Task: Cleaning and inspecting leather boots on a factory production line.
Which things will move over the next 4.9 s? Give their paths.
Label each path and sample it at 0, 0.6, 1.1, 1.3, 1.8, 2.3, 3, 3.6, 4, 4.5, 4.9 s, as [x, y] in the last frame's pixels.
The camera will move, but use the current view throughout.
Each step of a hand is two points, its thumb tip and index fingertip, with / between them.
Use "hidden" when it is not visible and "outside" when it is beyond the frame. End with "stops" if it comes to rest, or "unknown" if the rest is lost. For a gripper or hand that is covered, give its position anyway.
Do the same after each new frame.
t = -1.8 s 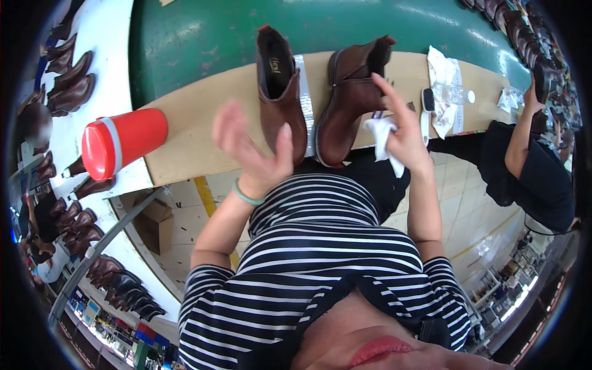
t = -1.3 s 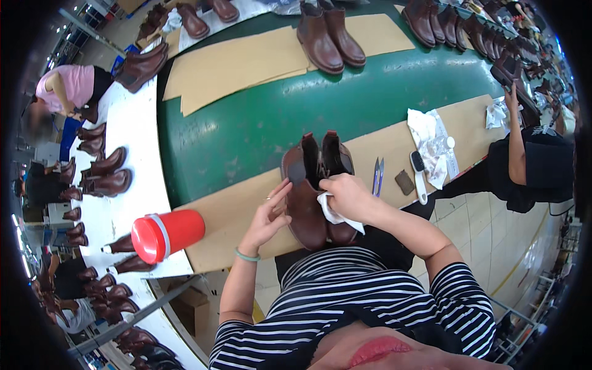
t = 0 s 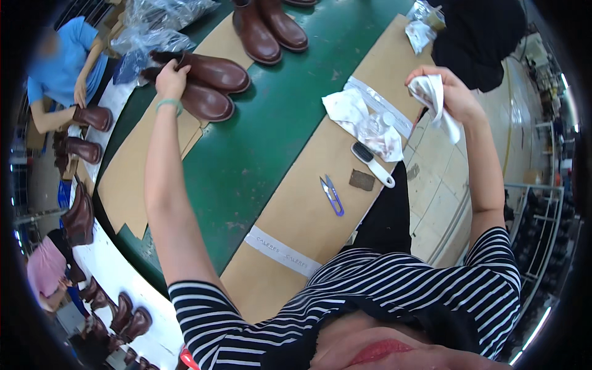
brown leather ankle boot: [199, 98] [290, 286] [272, 293] [272, 293] [272, 293] [272, 293] [272, 293] [272, 293] [265, 298] [265, 305] [256, 307]
brown leather ankle boot: [213, 72] [303, 256] [327, 266] [327, 266] [327, 266] [327, 266] [327, 266] [284, 281] [281, 295] [281, 295] [279, 277]
white wiping cloth: [435, 100] [413, 182] [400, 163] [398, 152] [385, 148] [390, 142] [304, 211] [243, 217] [238, 237] [228, 246] [266, 213]
left hand: [188, 66]/[178, 68] [268, 258]/[258, 267] [376, 151]/[354, 111] [379, 135]/[361, 108] [360, 128]/[382, 108] [371, 126]/[372, 109] [232, 246]/[212, 245] [232, 226]/[230, 225] [231, 250]/[215, 240] [225, 247]/[221, 244] [220, 245]/[213, 237]
right hand: [416, 88]/[408, 86] [428, 183]/[401, 155] [396, 161]/[395, 151] [403, 144]/[403, 141] [387, 137]/[382, 131] [395, 128]/[392, 125] [284, 209]/[280, 201] [230, 221]/[229, 211] [222, 242]/[220, 235] [221, 244]/[219, 236] [242, 214]/[238, 212]

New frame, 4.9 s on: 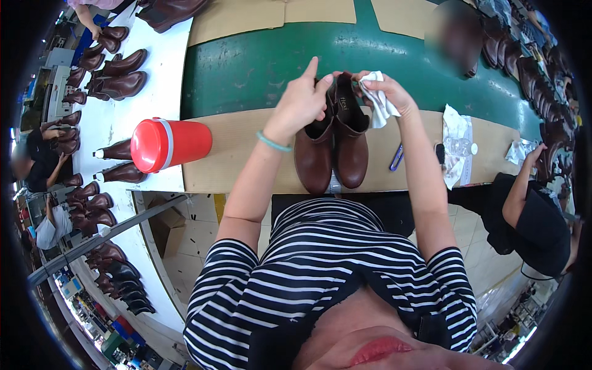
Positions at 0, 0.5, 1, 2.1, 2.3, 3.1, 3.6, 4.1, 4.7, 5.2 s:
brown leather ankle boot: [314, 153] [314, 153] [314, 153] [314, 153] [314, 153] [315, 148] [322, 159] [322, 163] [318, 160] [315, 143]
brown leather ankle boot: [350, 139] [357, 155] [365, 167] [376, 163] [377, 160] [361, 184] stops
white wiping cloth: [377, 100] [374, 146] [371, 159] [372, 146] [377, 148] [407, 111] [345, 137] [348, 140] [368, 150] [403, 197]
left hand: [329, 76]/[316, 71] [330, 108]/[319, 114] [335, 152]/[338, 157] [350, 135]/[351, 143] [351, 133]/[352, 142] [309, 100]/[306, 90] [317, 142]/[291, 107] [319, 142]/[293, 109] [310, 128]/[287, 101] [266, 145]/[261, 134]
right hand: [365, 81]/[357, 79] [361, 142]/[355, 138] [358, 148]/[355, 147] [361, 137]/[362, 132] [363, 138]/[364, 133] [397, 94]/[394, 90] [325, 137]/[328, 130] [329, 138]/[331, 132] [351, 137]/[352, 130] [401, 180]/[399, 168]

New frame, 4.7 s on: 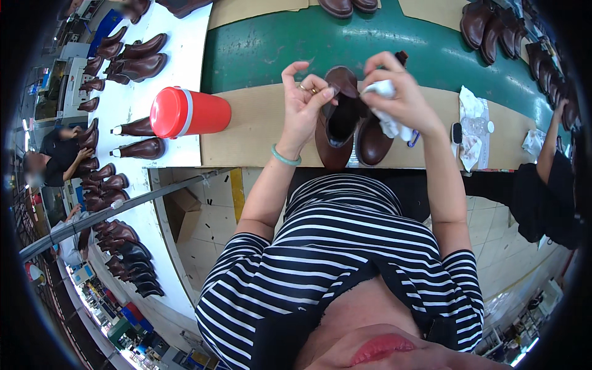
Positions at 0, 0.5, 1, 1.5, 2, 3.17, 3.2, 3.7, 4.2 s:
brown leather ankle boot: [337, 122] [334, 114] [334, 111] [340, 91] [338, 92] [309, 116] stops
brown leather ankle boot: [376, 134] [376, 134] [384, 132] [396, 127] [390, 117] [386, 111] [387, 110] [388, 101] [384, 103]
white wiping cloth: [386, 109] [422, 170] [388, 180] [388, 160] [388, 159] [393, 190] stops
left hand: [329, 88]/[307, 64] [285, 113]/[280, 104] [332, 147]/[332, 148] [342, 112]/[345, 119] [344, 118]/[349, 121] [299, 162]/[318, 162] [300, 162]/[319, 162] [300, 163]/[318, 163] [300, 164]/[315, 158]
right hand: [369, 95]/[370, 89] [420, 152]/[417, 141] [389, 150]/[381, 154] [391, 124]/[383, 132] [393, 122]/[384, 130] [403, 157]/[384, 160] [403, 156]/[384, 160] [406, 156]/[385, 164] [405, 158]/[387, 159]

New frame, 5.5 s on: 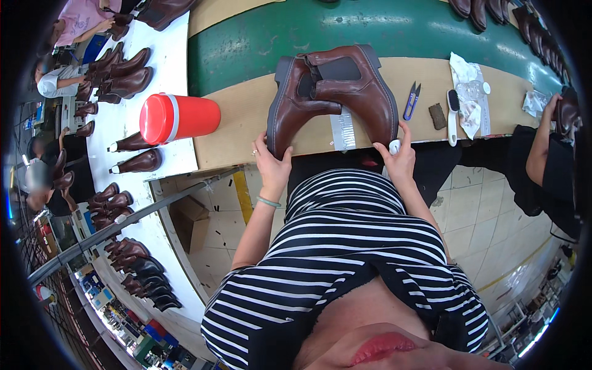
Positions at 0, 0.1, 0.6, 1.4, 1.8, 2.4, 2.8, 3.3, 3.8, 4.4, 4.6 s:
brown leather ankle boot: [291, 104] [292, 103] [274, 94] [299, 91] [299, 105] [306, 110] [307, 111] [310, 110] [315, 110] [307, 110] [306, 109]
brown leather ankle boot: [359, 90] [360, 90] [385, 92] stops
white wiping cloth: [394, 147] [395, 147] [400, 167] [406, 159] [348, 120] [355, 136] [361, 135] [343, 107] [364, 145] [386, 153] [391, 144]
left hand: [289, 147]/[266, 129] [291, 142]/[266, 124] [280, 137]/[264, 128] [297, 138]/[279, 125] [292, 150]/[274, 135] stops
right hand: [378, 144]/[402, 122] [378, 144]/[402, 123] [397, 138]/[395, 137] [398, 135]/[395, 129] [331, 109]/[336, 105] [340, 116]/[338, 116] [346, 118]/[345, 115] [346, 117]/[341, 111] [358, 132]/[354, 128] [364, 148]/[362, 132] [373, 132]/[373, 122]

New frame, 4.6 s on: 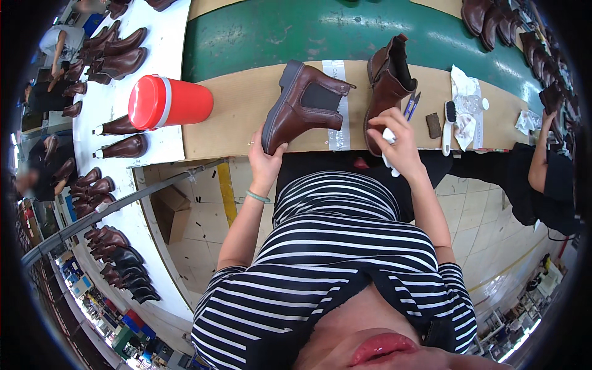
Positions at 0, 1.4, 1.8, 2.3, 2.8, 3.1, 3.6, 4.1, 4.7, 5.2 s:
brown leather ankle boot: [301, 105] [381, 72] outside outside stops
brown leather ankle boot: [388, 91] [419, 87] [458, 2] [461, 7] stops
brown leather ankle boot: hidden outside outside outside outside [326, 86] [325, 69] stops
brown leather ankle boot: hidden outside outside outside outside [362, 81] [367, 98] stops
white wiping cloth: [389, 148] [442, 52] outside [401, 121] [426, 140] [457, 152] [484, 119] [490, 121] [476, 119] [487, 139]
small clear plastic bottle: [473, 105] [473, 105] [473, 105] [473, 105] [473, 105] [473, 105] [473, 105] [487, 98] [477, 98] [477, 112]
left hand: [284, 145]/[267, 123] [309, 103]/[307, 95] [325, 59]/[325, 47] outside outside [347, 56]/[337, 46] [458, 111]/[468, 81] [472, 96]/[487, 89] [471, 95]/[482, 91] [460, 122]/[466, 97]
right hand: [372, 135]/[374, 125] [416, 32]/[422, 24] outside [386, 110]/[379, 101] [422, 127]/[421, 126] [460, 136]/[460, 133] [483, 114]/[488, 110] [489, 113]/[493, 111] [471, 115]/[476, 114] [504, 134]/[497, 122]

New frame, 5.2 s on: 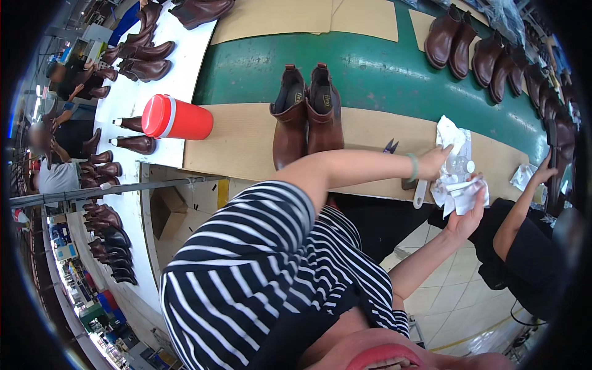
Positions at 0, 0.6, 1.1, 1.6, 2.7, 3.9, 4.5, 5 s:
brown leather ankle boot: [290, 120] [290, 120] [290, 120] [290, 120] [290, 120] [290, 120] [280, 127] [278, 129]
brown leather ankle boot: [324, 116] [324, 131] [324, 134] [325, 137] [325, 134] [326, 132] [323, 147] [323, 147]
white wiping cloth: [461, 194] [344, 77] [339, 79] [352, 82] [368, 129] [353, 106] [308, 80] [311, 86]
left hand: [439, 174]/[450, 150] [326, 76]/[326, 67] [328, 70]/[325, 70] [330, 71]/[328, 70] [327, 71]/[327, 69] [318, 75]/[322, 66] [299, 73]/[301, 69] [301, 74]/[303, 71]
right hand: [480, 190]/[476, 177] [333, 66]/[338, 64] [334, 69]/[340, 66] [342, 69]/[347, 68] [364, 112]/[365, 113] [346, 98]/[349, 94] [301, 66]/[306, 63] [312, 73]/[316, 70]

